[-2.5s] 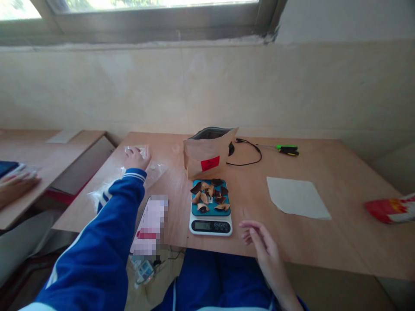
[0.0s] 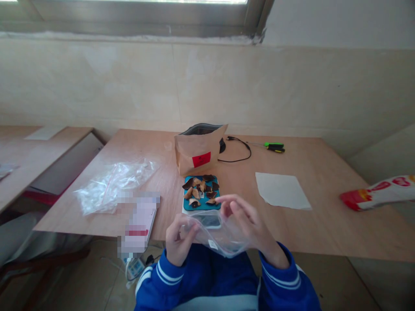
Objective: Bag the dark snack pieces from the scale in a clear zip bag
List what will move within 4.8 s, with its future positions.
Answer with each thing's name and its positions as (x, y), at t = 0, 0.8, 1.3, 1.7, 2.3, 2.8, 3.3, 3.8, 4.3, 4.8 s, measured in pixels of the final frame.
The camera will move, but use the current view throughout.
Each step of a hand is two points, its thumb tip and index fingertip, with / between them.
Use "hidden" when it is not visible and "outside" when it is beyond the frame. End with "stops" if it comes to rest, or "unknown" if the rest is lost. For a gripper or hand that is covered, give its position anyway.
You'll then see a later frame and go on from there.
clear zip bag with red seal: (217, 235) (207, 182) (209, 179) (204, 177) (207, 180) (192, 172) (194, 173) (199, 177) (189, 174) (185, 174)
dark snack piece with tan inside: hidden hidden hidden (209, 195) (257, 154) hidden hidden hidden hidden hidden
dark snack piece: hidden hidden hidden hidden hidden (214, 187) (213, 188) (228, 154) hidden hidden
left hand: (195, 227)/(195, 225) (183, 179)/(187, 176) (185, 179)/(189, 174) (181, 177)/(184, 172) (183, 179)/(187, 174) (170, 174)/(174, 172) (171, 174)/(175, 173) (175, 178)/(179, 175) (166, 176)/(170, 173) (161, 176)/(165, 173)
right hand: (232, 202)/(217, 201) (248, 186)/(247, 184) (250, 176)/(245, 172) (210, 197)/(211, 192) (256, 155)/(251, 157) (219, 179)/(216, 171) (211, 188)/(207, 186) (227, 167)/(225, 161) (219, 167)/(212, 164) (201, 192)/(195, 185)

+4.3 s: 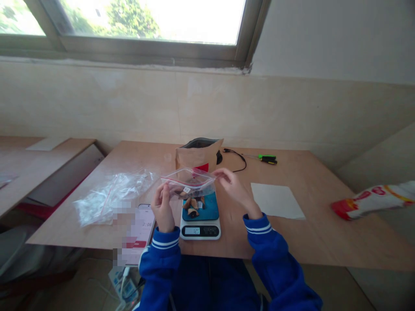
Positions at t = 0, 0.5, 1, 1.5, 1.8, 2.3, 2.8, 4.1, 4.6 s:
clear zip bag with red seal: (188, 183) (185, 183) (185, 184) (186, 186) (195, 188) (184, 184) (189, 185) (175, 184) (178, 186)
dark snack piece: hidden (205, 200) (214, 196) (228, 177) (211, 169) hidden hidden hidden hidden
dark snack piece: hidden hidden hidden hidden hidden hidden (190, 203) (193, 199) (206, 198)
left hand: (167, 185)/(171, 183) (162, 185)/(166, 182) (162, 185)/(166, 185) (164, 187)/(168, 186) (176, 186)/(179, 184) (162, 185)/(165, 184) (167, 185)/(171, 184) (150, 186)/(153, 184) (155, 186)/(158, 184)
right hand: (217, 177)/(210, 174) (200, 202)/(194, 195) (206, 197)/(205, 189) (220, 180)/(222, 172) (203, 172)/(204, 164) (204, 193)/(199, 186) (220, 173)/(218, 168) (187, 204)/(182, 196) (196, 202)/(197, 196)

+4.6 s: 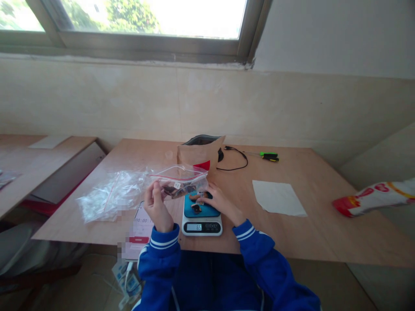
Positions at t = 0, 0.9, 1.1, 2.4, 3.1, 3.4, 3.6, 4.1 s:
clear zip bag with red seal: (180, 183) (192, 185) (185, 184) (198, 188) (202, 190) (201, 189) (206, 192) (213, 202)
dark snack piece with tan inside: (196, 208) (196, 208) (196, 208) (211, 172) hidden hidden hidden hidden
left hand: (157, 184)/(160, 182) (171, 184)/(174, 181) (163, 185)/(166, 182) (180, 185)/(183, 181) (182, 188)/(185, 185) (179, 187)/(182, 186) (185, 187)/(188, 184) (194, 186)/(196, 191)
right hand: (198, 200)/(199, 194) (203, 167)/(198, 160) (222, 164)/(216, 165) (206, 176)/(202, 161) (208, 178)/(204, 172) (221, 185)/(221, 185) (228, 180)/(229, 185) (235, 183)/(234, 189)

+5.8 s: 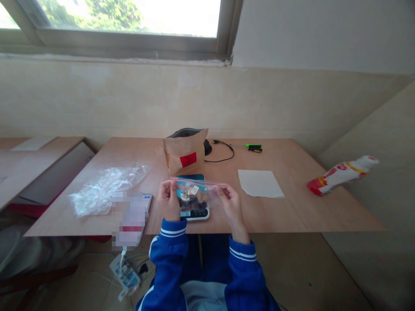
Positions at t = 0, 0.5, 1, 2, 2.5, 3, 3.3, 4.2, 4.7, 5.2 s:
clear zip bag with red seal: (195, 195) (197, 198) (197, 197) (200, 198) (195, 202) (202, 199) (198, 196) (201, 194) (204, 195) (194, 195)
left hand: (175, 181)/(177, 184) (174, 183)/(177, 186) (175, 186)/(177, 188) (182, 187)/(183, 191) (178, 189)/(179, 191) (195, 192)/(195, 192) (197, 187)/(196, 189) (198, 184)/(198, 187) (199, 188)/(200, 190) (195, 187)/(192, 188)
right hand: (216, 186)/(214, 186) (219, 182)/(216, 187) (223, 183)/(218, 186) (224, 187)/(222, 190) (215, 196)/(212, 196) (223, 181)/(217, 184) (208, 187)/(207, 186) (211, 183)/(207, 188) (212, 186)/(206, 191) (205, 187)/(204, 187)

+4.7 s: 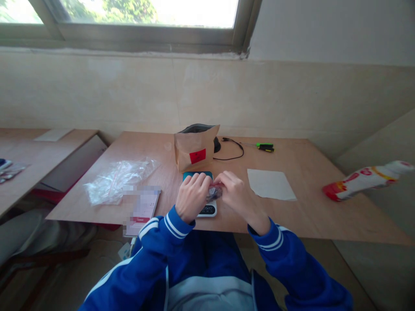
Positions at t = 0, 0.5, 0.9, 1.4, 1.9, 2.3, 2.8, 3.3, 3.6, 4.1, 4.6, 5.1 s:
clear zip bag with red seal: (213, 193) (204, 192) (204, 196) (204, 198) (206, 200) (204, 200) (208, 195) (207, 196) (203, 197) (209, 197) (208, 202) (205, 199)
left hand: (209, 185)/(209, 187) (205, 184)/(202, 184) (204, 188)/(203, 185) (204, 188)/(202, 189) (206, 191)/(204, 189) (205, 188)/(203, 189) (206, 185)/(204, 186) (204, 187)/(201, 183) (199, 186)/(198, 188) (205, 189)/(205, 190) (200, 194)/(206, 198) (200, 193)/(201, 194)
right hand: (222, 184)/(216, 188) (215, 185)/(214, 184) (212, 187)/(214, 189) (210, 190)/(210, 190) (218, 185)/(215, 192) (209, 191)/(210, 189) (213, 184)/(211, 188) (215, 185)/(215, 191) (215, 187)/(215, 190) (214, 185)/(212, 188) (214, 188)/(212, 196) (217, 186)/(215, 192)

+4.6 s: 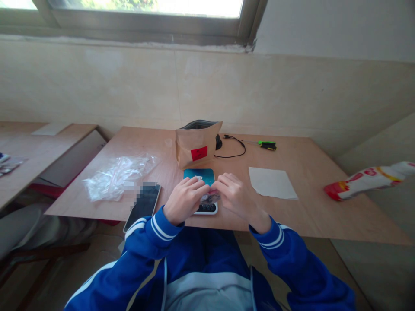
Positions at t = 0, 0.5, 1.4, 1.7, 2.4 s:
clear zip bag with red seal: (209, 200) (206, 197) (206, 197) (207, 196) (204, 192)
left hand: (202, 191)/(207, 196) (202, 191)/(202, 192) (203, 193)/(203, 191) (206, 190)/(205, 189) (196, 183)/(202, 191)
right hand: (216, 186)/(213, 194) (218, 184)/(217, 190) (222, 186)/(221, 188) (217, 188)/(217, 189) (211, 184)/(208, 188)

